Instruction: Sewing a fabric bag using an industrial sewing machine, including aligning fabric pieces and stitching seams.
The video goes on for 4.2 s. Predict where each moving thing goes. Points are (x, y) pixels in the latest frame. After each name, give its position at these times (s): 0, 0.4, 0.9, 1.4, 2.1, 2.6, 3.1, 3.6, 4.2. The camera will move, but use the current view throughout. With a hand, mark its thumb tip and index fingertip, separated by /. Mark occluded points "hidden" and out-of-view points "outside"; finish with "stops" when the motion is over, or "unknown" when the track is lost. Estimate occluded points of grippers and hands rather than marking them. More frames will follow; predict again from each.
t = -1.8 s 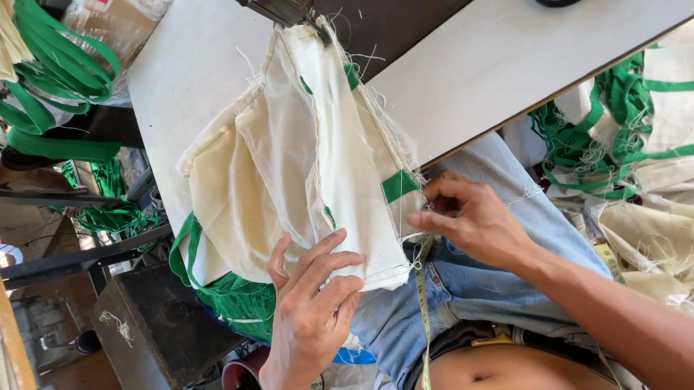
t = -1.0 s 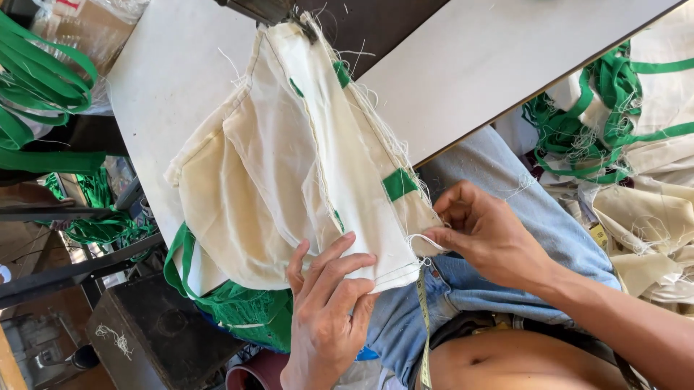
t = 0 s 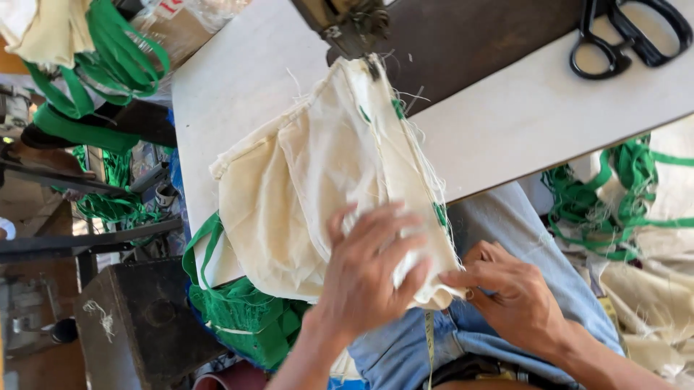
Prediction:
cream fabric bag with green handles: (325, 195) (313, 201) (313, 199) (314, 192) (309, 198) (306, 185) (291, 160) (290, 168) (287, 159)
left hand: (423, 252)/(420, 243) (367, 141)/(378, 145) (389, 118)/(383, 156) (393, 127)/(386, 134) (390, 141)/(385, 120) (386, 133)/(383, 115) (367, 105)/(367, 93) (388, 175)/(388, 133) (375, 157)/(380, 115)
right hand: (457, 281)/(441, 276) (453, 279)/(437, 274) (454, 290)/(440, 276) (445, 283)/(436, 280) (456, 266)/(442, 265) (463, 237)/(448, 247) (423, 216)/(419, 229) (417, 225)/(416, 239) (424, 188)/(418, 207)

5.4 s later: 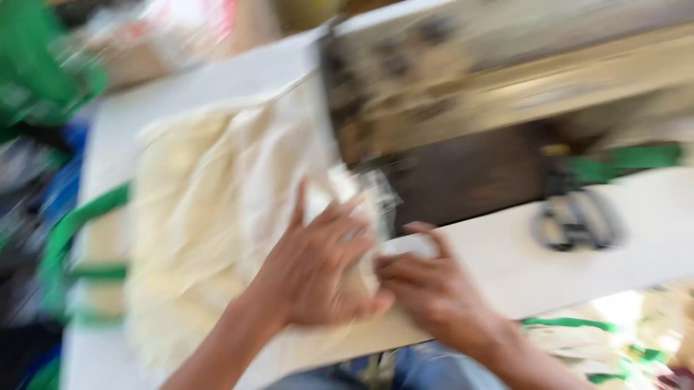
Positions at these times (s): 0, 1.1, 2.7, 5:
cream fabric bag with green handles: (244, 222) (255, 233) (252, 236) (239, 226)
black-handled tailor's scissors: (564, 190) (564, 190) (564, 190) outside
tangle of loose white threads: hidden hidden (522, 286) (476, 265)
left hand: (388, 293)/(372, 249) (379, 284)/(371, 282) (371, 300)/(382, 291) (365, 311)/(380, 298)
right hand: (395, 284)/(388, 295) (397, 285)/(392, 270) (405, 320)/(406, 270) outside

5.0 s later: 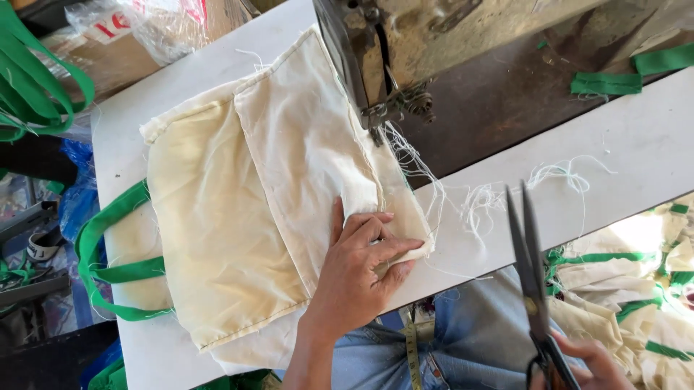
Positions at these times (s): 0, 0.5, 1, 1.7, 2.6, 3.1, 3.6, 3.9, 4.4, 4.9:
cream fabric bag with green handles: (266, 195) (278, 197) (272, 200) (275, 201) (293, 205) (290, 208) (275, 208) (272, 205) (275, 206) (279, 206)
black-handled tailor's scissors: (539, 325) hidden hidden (569, 83) stops
tangle of loose white threads: (515, 193) (515, 193) (515, 193) (540, 169) hidden hidden hidden hidden hidden hidden
left hand: (410, 258)/(423, 242) (414, 250)/(421, 242) (411, 256)/(418, 246) (412, 259)/(418, 250) (404, 243)/(407, 240) (399, 239)/(403, 237) (408, 246)/(404, 232) (413, 245)/(399, 230) (402, 235)/(399, 227) (413, 249)/(411, 243)

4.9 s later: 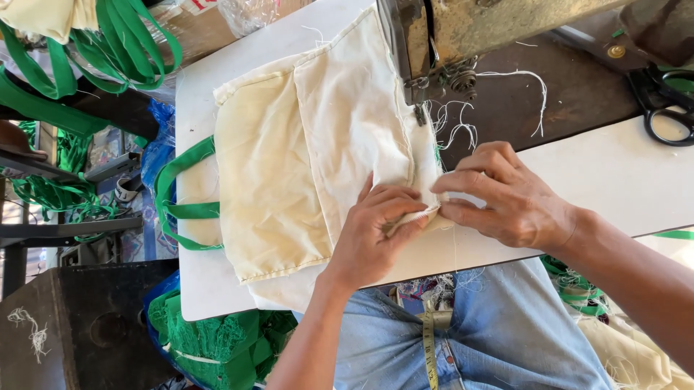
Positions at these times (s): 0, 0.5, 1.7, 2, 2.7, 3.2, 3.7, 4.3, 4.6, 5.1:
cream fabric bag with green handles: (312, 163) (312, 154) (309, 137) (306, 112) (305, 103) (314, 115) (316, 108) (306, 89) (306, 85) (303, 83)
left hand: (428, 218)/(428, 213) (437, 222)/(433, 215) (413, 187)/(423, 151) (404, 161)/(417, 128) (419, 159)/(421, 128) (428, 156)/(430, 149) (431, 148)/(427, 147) (416, 141)/(417, 129) (415, 133)/(418, 123) (411, 123)/(410, 118)
right hand: (444, 208)/(446, 210) (452, 211)/(446, 203) (444, 199)/(448, 202) (432, 157)/(436, 165) (449, 140)/(440, 150) (448, 196)/(443, 155) (451, 202)/(443, 154) (445, 192)/(432, 138) (446, 192)/(432, 136) (438, 179)/(429, 116)

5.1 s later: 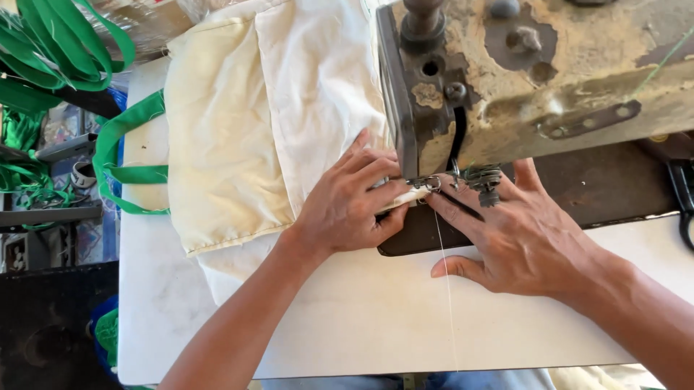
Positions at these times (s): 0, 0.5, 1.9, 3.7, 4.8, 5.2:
cream fabric bag with green handles: (276, 135) (278, 133) (278, 137) (311, 316) (323, 356) (327, 336)
left hand: (407, 201)/(407, 191) (400, 197)/(406, 193) (395, 213)/(398, 176) (366, 378)/(290, 307) (353, 205)/(369, 193) (386, 224)/(396, 202)
right hand: (433, 274)/(429, 191) (451, 265)/(450, 216) (442, 241)/(426, 189) unknown

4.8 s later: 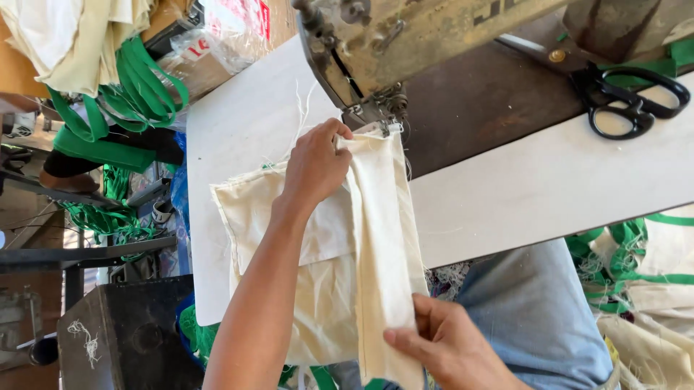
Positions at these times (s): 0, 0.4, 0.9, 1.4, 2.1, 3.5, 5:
cream fabric bag with green handles: (325, 255) (330, 246) (334, 248) (341, 231) (339, 237) (323, 251) (311, 248)
left hand: (338, 153)/(349, 144) (363, 163)/(365, 142) (385, 216)/(392, 214) (380, 205)/(387, 192) (422, 197)/(383, 191) (387, 185)/(383, 182) (392, 252)/(356, 194)
right hand: (385, 331)/(375, 324) (407, 314)/(418, 310) (417, 326)/(438, 339) (311, 306)/(320, 304) (367, 316)/(375, 318) (390, 208)/(390, 160) (425, 231)/(406, 216)

